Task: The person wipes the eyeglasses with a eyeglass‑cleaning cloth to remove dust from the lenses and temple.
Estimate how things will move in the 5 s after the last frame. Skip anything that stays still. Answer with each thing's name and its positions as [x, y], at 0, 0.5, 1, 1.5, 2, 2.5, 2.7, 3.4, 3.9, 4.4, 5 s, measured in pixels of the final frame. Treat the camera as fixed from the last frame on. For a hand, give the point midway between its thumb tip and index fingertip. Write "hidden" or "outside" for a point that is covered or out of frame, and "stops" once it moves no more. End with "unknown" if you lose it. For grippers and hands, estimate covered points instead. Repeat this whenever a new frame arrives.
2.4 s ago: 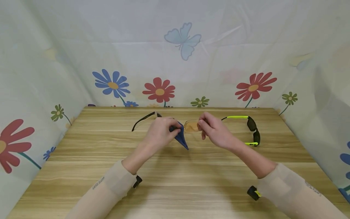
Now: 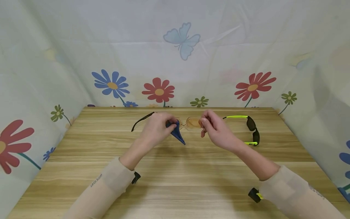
orange-tinted eyeglasses: [184, 123] [186, 123] [185, 126] [186, 128] [186, 127] [186, 124] [187, 122] [189, 127] [191, 131] [192, 133] [193, 136]
blue cleaning cloth: [176, 131] [171, 130] [172, 128] [175, 134] [174, 133] [175, 130] [175, 129] [175, 127] [169, 123] [158, 121] [166, 136]
left hand: [179, 124] [175, 121] [178, 120] [181, 126] [179, 124] [178, 122] [179, 121] [175, 118] [169, 115] [161, 115] [169, 129]
right hand: [203, 121] [205, 120] [205, 121] [205, 122] [207, 121] [208, 116] [208, 117] [209, 130] [211, 135] [215, 140] [216, 142]

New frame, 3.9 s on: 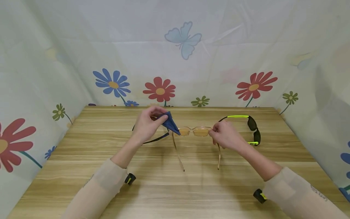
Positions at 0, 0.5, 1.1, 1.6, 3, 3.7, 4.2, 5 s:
orange-tinted eyeglasses: [192, 130] [193, 133] [194, 135] [194, 135] [188, 151] [188, 153] [187, 152] [181, 146]
blue cleaning cloth: [170, 123] [159, 121] [167, 135] [172, 156] [190, 164] [188, 163] [189, 162] [189, 155]
left hand: [170, 115] [162, 115] [170, 129] [178, 147] [195, 152] [194, 152] [193, 152] [196, 146]
right hand: [212, 135] [215, 140] [217, 142] [216, 142] [208, 153] [206, 145] [204, 148] [199, 143]

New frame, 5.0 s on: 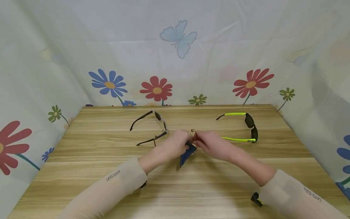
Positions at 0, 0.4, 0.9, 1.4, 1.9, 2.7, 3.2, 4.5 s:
orange-tinted eyeglasses: [178, 145] [177, 144] [179, 141] [178, 140] [178, 140] [176, 140] [177, 137] [186, 134]
blue cleaning cloth: [186, 154] [185, 148] [187, 145] [188, 144] [187, 146] [188, 145] [186, 143] [177, 127]
left hand: [193, 145] [190, 142] [192, 141] [191, 140] [192, 141] [191, 139] [188, 137] [176, 126]
right hand: [197, 141] [196, 139] [197, 135] [196, 135] [195, 135] [193, 135] [194, 133] [202, 130]

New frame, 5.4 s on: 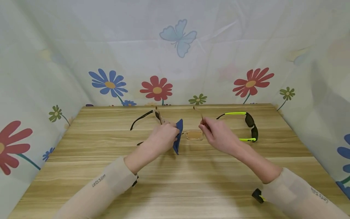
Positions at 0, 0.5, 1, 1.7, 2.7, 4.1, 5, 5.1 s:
orange-tinted eyeglasses: [185, 134] [187, 134] [188, 135] [188, 136] [198, 130] [200, 134] stops
left hand: [180, 137] [178, 137] [178, 138] [181, 139] [176, 131] [178, 129] [181, 132] [181, 132]
right hand: [201, 128] [204, 125] [204, 125] [205, 126] [206, 132] [205, 155] [203, 137] [203, 136]

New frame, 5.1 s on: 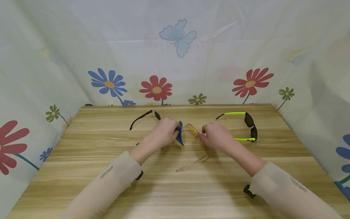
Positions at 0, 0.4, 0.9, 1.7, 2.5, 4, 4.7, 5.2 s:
orange-tinted eyeglasses: [198, 136] [199, 136] [198, 141] [196, 143] [196, 143] [206, 141] [197, 142] [197, 142]
left hand: [180, 132] [181, 132] [182, 133] [187, 128] [185, 130] [174, 131] [182, 128] [188, 129]
right hand: [202, 136] [202, 138] [203, 139] [202, 141] [202, 141] [211, 139] [202, 141] [202, 141]

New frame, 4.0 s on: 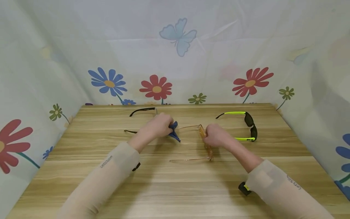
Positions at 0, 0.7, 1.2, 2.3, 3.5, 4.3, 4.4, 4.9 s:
orange-tinted eyeglasses: [206, 140] [196, 141] [196, 141] [196, 141] [200, 137] stops
blue cleaning cloth: [174, 131] [181, 132] [186, 134] [175, 136] [188, 150] [195, 158] [195, 158] [190, 159]
left hand: [174, 130] [181, 128] [187, 128] [176, 131] [190, 147] [197, 154] [196, 153] [191, 152]
right hand: [210, 139] [201, 141] [201, 140] [202, 140] [206, 136] stops

